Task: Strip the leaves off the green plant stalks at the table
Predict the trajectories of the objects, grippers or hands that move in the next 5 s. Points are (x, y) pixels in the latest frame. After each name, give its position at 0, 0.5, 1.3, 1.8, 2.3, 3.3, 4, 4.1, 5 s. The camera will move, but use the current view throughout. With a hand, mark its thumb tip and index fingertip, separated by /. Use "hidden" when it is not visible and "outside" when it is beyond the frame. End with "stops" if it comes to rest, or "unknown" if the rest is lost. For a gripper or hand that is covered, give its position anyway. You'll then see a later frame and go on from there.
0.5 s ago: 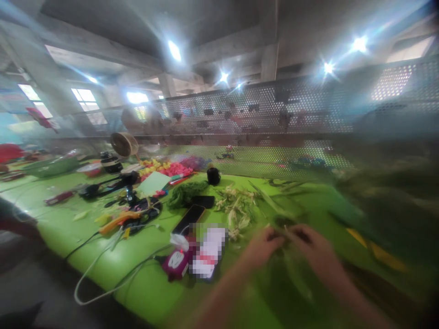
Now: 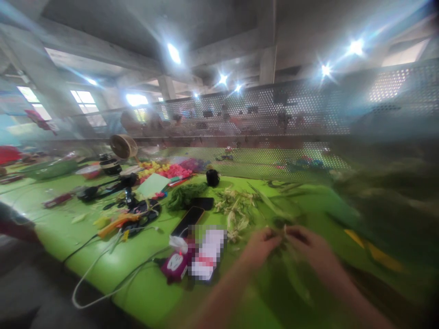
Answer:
left hand: (285, 239)/(283, 241) (282, 239)/(283, 240) (281, 238)/(280, 236) (279, 231)/(280, 238) (278, 232)/(280, 237) (286, 242)/(289, 242) (287, 252)/(288, 249) (287, 253)/(287, 250) (285, 239)/(283, 239)
right hand: (288, 235)/(285, 233) (290, 237)/(288, 239) (288, 236)/(286, 238) (291, 238)/(289, 237) (283, 249)/(277, 244) (289, 236)/(290, 239) (295, 233)/(295, 236) (295, 232)/(295, 236) (293, 236)/(293, 239)

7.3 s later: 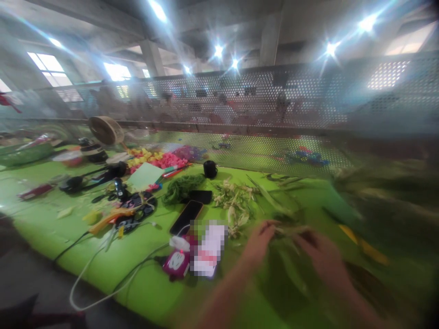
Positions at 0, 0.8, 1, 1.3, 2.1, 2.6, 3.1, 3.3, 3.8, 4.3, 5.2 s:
long green leafy stalk: (286, 233) (287, 239) (285, 236) (285, 236) (285, 239) (287, 239) (284, 235) (286, 236) (286, 236) (288, 238) (289, 243)
left hand: (278, 228)/(281, 228) (285, 241)/(290, 242) (283, 237)/(287, 241) (281, 236)/(285, 241) (283, 240)/(287, 241) (282, 242)/(287, 242) (282, 240)/(286, 240) (283, 243)/(288, 241) (282, 241)/(286, 239) (285, 243)/(289, 242) (287, 246)/(293, 243)
right hand: (294, 234)/(293, 238) (292, 237)/(293, 243) (289, 237)/(290, 240) (289, 237)/(288, 237) (291, 238)/(290, 237) (294, 236)/(293, 237) (296, 234)/(293, 231) (296, 233)/(295, 232) (300, 235)/(297, 233) (301, 235)/(302, 233) (295, 240)/(295, 234)

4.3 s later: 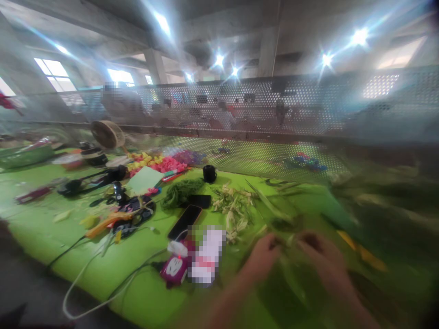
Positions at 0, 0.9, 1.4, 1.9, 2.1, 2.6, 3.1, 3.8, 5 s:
long green leafy stalk: (287, 243) (287, 248) (287, 248) (286, 245) (285, 242) (282, 244) (286, 246) (277, 240) (272, 242)
left hand: (284, 248)/(288, 247) (285, 252)/(291, 248) (283, 249)/(287, 249) (283, 247)/(285, 251) (281, 244)/(282, 250) (278, 245)/(281, 248) (283, 251)/(289, 250) (279, 239)/(274, 241) (268, 233)/(265, 233)
right hand: (299, 241)/(300, 239) (293, 245)/(294, 240) (292, 248)/(292, 243) (289, 243)/(288, 242) (290, 241)/(289, 235) (286, 242)/(284, 245) (291, 241)/(289, 245) (281, 246)/(279, 250) (277, 250)/(274, 248)

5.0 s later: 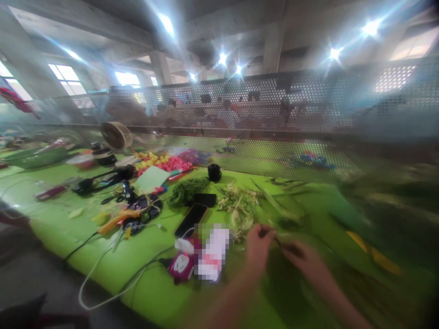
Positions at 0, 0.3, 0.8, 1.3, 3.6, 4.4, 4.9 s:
long green leafy stalk: (279, 241) (281, 241) (283, 240) (288, 244) (287, 235) (283, 237) (296, 221)
left hand: (274, 232)/(272, 232) (278, 234)/(275, 236) (281, 238)/(279, 239) (288, 256)/(292, 254) (289, 236)/(291, 237) (275, 230)/(277, 223) (260, 218)/(261, 219)
right hand: (284, 249)/(281, 248) (286, 246)/(283, 248) (289, 246)/(285, 247) (293, 244)/(297, 251) (299, 240)/(299, 244) (296, 244)/(295, 241) (307, 234)/(306, 232)

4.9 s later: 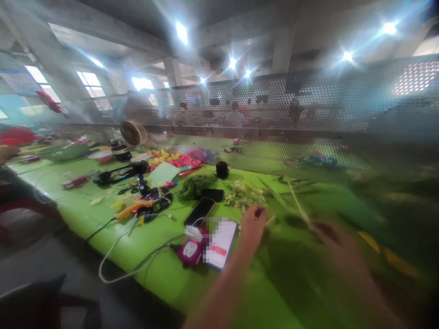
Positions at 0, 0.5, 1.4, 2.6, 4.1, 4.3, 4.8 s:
long green leafy stalk: (304, 215) (302, 221) (299, 232) (296, 233) (327, 219) (318, 221) (305, 227)
small pale green leaf piece: (270, 220) (283, 215) (303, 224) (300, 225) hidden hidden hidden
left hand: (267, 211)/(268, 213) (272, 225)/(272, 225) (293, 235)/(293, 239) (294, 236)/(293, 238) (259, 192)/(258, 191) (275, 205)/(268, 194) (300, 231)/(302, 233)

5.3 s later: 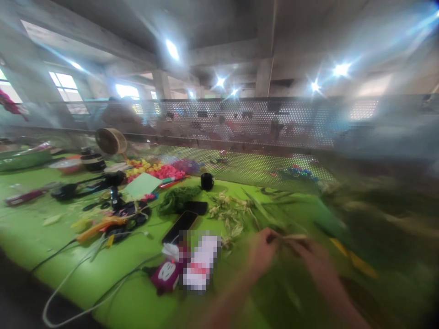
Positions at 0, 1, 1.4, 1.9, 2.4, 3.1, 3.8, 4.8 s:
right hand: (290, 241)/(287, 241) (287, 243)/(287, 247) (284, 244)/(284, 243) (285, 246)/(285, 244) (284, 245)/(280, 244) (283, 245)/(283, 249) (285, 246)/(284, 245) (289, 242)/(290, 244)

